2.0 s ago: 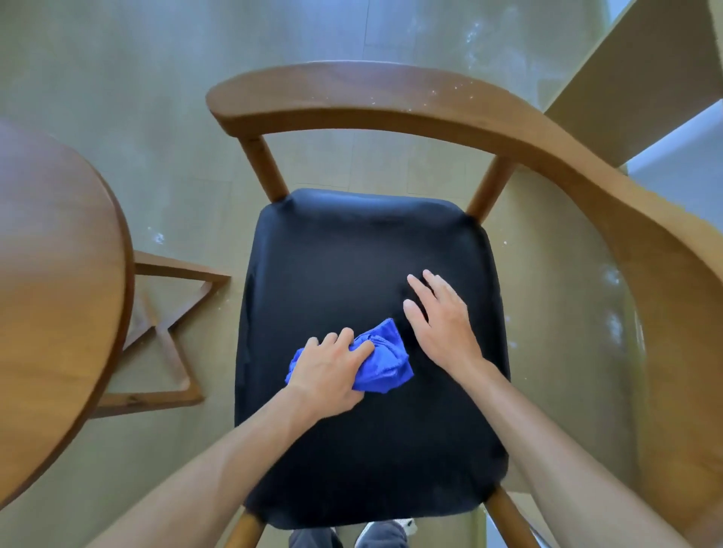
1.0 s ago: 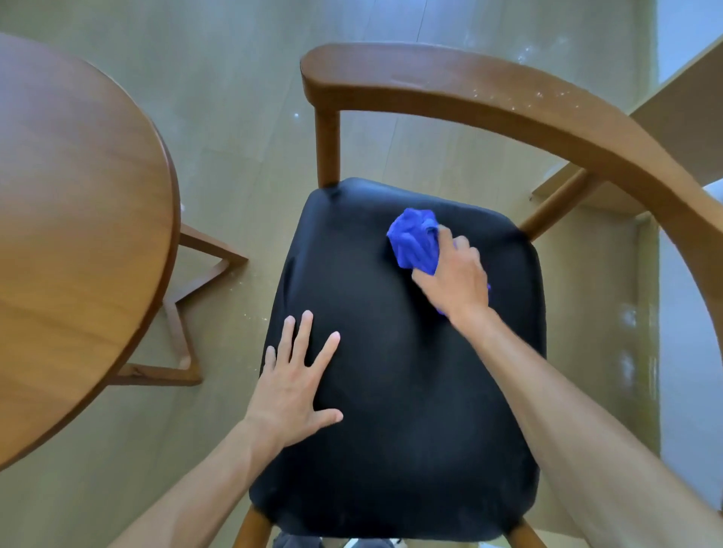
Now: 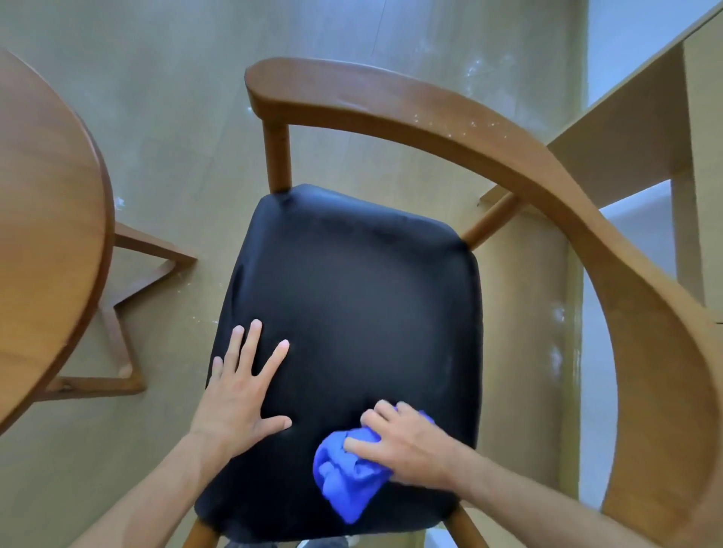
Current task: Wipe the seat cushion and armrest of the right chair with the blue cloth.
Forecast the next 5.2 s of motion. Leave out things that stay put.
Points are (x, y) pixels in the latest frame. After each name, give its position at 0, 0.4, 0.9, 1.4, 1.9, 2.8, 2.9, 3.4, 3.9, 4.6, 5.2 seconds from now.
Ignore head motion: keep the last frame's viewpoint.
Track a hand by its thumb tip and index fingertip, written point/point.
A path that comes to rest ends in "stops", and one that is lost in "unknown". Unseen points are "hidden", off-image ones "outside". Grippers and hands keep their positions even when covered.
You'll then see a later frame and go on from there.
blue cloth: (358, 466) (338, 385) (463, 323) (420, 399) (309, 534) (354, 533) (295, 519) (389, 283) (213, 294) (461, 312) (308, 185)
left hand: (295, 417)/(279, 336) (290, 420)/(282, 338) (293, 418)/(282, 336) (294, 416)/(283, 334) (275, 411)/(282, 340) (273, 425)/(277, 345) (272, 425)/(275, 344) (282, 455)/(306, 405) (270, 486)/(294, 426) (285, 368)/(275, 290) (285, 368)/(268, 288)
right hand: (386, 463)/(361, 448) (343, 429)/(348, 375) (466, 339)/(480, 315) (440, 405)/(429, 368) (329, 547)/(306, 504) (375, 520)/(342, 515) (328, 513)/(290, 504) (385, 298)/(404, 281) (232, 290)/(206, 257) (455, 340)/(466, 327) (305, 208)/(315, 178)

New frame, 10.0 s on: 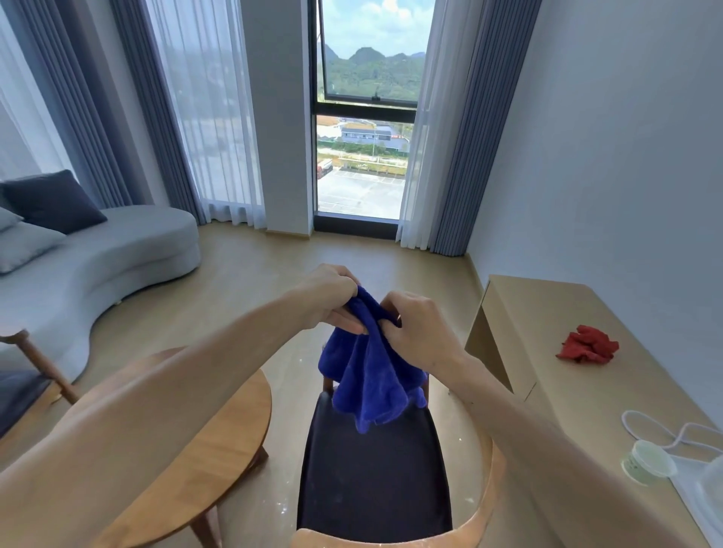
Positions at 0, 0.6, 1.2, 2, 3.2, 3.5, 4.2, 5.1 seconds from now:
blue cloth: (371, 362) (381, 331) (390, 336) (385, 330) (392, 512) (368, 537) outside outside
left hand: (346, 294)/(362, 290) (327, 282)/(341, 279) (367, 292)/(360, 300) (376, 314)/(384, 286) (321, 481)/(323, 474) (291, 526)/(292, 524) (304, 506)/(303, 501) outside/(350, 523)
right hand: (383, 311)/(376, 311) (405, 305)/(397, 303) (404, 291)/(396, 293) (392, 309)/(381, 284) (389, 521)/(398, 479) outside/(369, 527) outside/(372, 544) (427, 540)/(428, 538)

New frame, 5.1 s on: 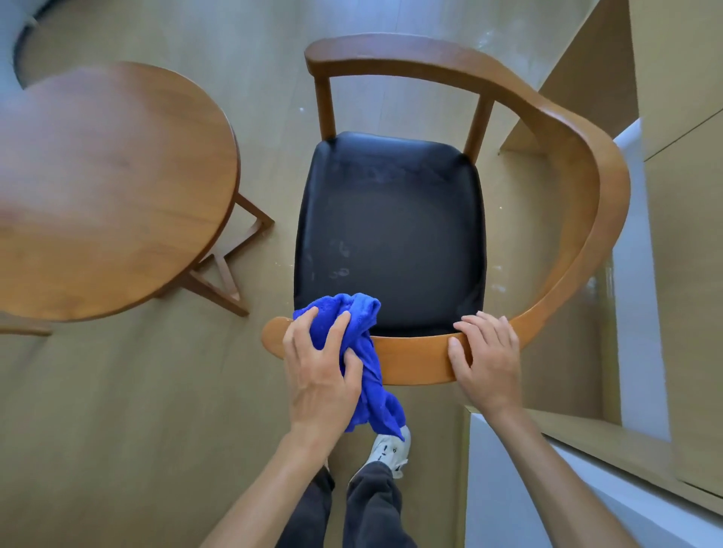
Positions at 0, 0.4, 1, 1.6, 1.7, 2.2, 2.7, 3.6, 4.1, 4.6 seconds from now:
blue cloth: (348, 350) (348, 351) (300, 332) (315, 337) (400, 351) (281, 334) (421, 341) (540, 294) (574, 264) (548, 286)
left hand: (341, 353)/(344, 317) (388, 353)/(371, 329) (327, 344)/(328, 322) (340, 356)/(343, 333) (417, 377)/(427, 356) (303, 345)/(299, 324) (428, 337)/(447, 331) (365, 318)/(351, 291) stops
right hand: (457, 338)/(458, 331) (454, 322)/(454, 319) (449, 322)/(451, 320) (451, 321)/(451, 321) (456, 322)/(455, 320) (459, 320)/(452, 317) (439, 349)/(452, 321) (525, 307)/(536, 283) (556, 269)/(560, 252) (537, 290)/(541, 274)

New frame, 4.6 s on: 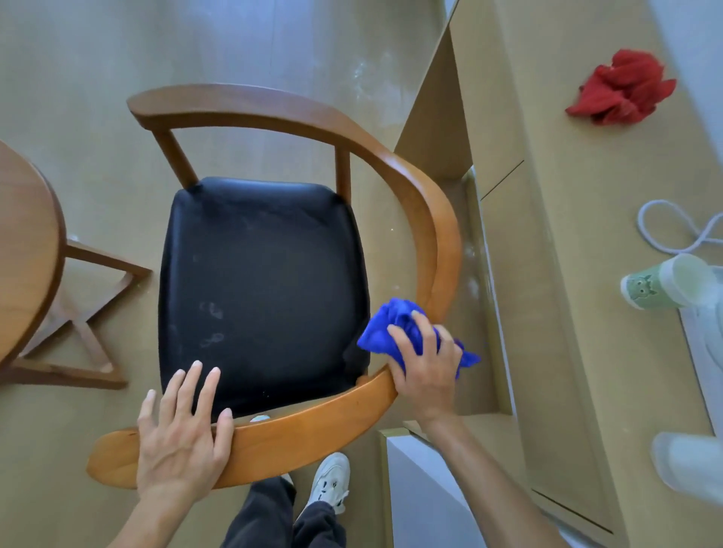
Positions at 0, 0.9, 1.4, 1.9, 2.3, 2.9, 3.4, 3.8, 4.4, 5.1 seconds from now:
blue cloth: (407, 336) (424, 296) (447, 200) (432, 187) (434, 282) (456, 304) (467, 238) (437, 342) (430, 341) (440, 191)
left hand: (222, 411)/(205, 376) (392, 345)/(372, 343) (401, 345)/(375, 347) (404, 345)/(377, 351) (398, 361)/(375, 347) (403, 353)/(383, 336) (407, 355)/(392, 330) (407, 349)/(392, 322) (391, 351)/(392, 329) (375, 279)/(366, 246)
right hand: (397, 341)/(400, 325) (414, 312)/(413, 289) (438, 197)/(451, 178) (416, 185)/(422, 161) (425, 302)/(429, 276) (440, 296)/(452, 282) (468, 224)/(465, 238) (428, 341)/(440, 326) (409, 345)/(434, 321) (417, 206)/(423, 179)

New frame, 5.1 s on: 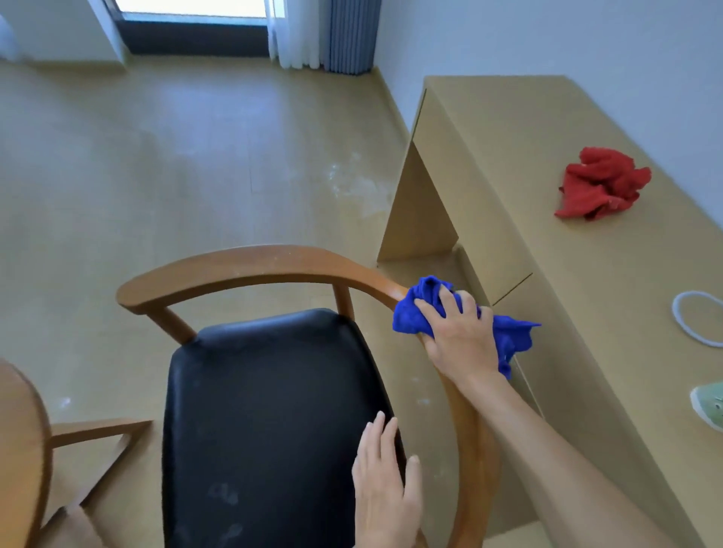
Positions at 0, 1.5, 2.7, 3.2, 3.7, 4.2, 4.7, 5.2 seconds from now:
blue cloth: (454, 321) (334, 254) (182, 260) (274, 248) (145, 274) (304, 252) (305, 253) (279, 232)
left hand: (412, 450)/(392, 406) (337, 272)/(337, 248) (199, 263)/(186, 247) (299, 257)/(288, 239) (158, 274)/(139, 258) (324, 267)/(314, 245) (304, 249)/(290, 214) (251, 247)/(220, 188)
right hand: (433, 340)/(433, 310) (376, 286)/(396, 261) (343, 293)/(357, 256) (347, 297)/(358, 259) (348, 296)/(356, 263) (345, 288)/(356, 257) (314, 237)/(325, 237) (313, 238)/(307, 191)

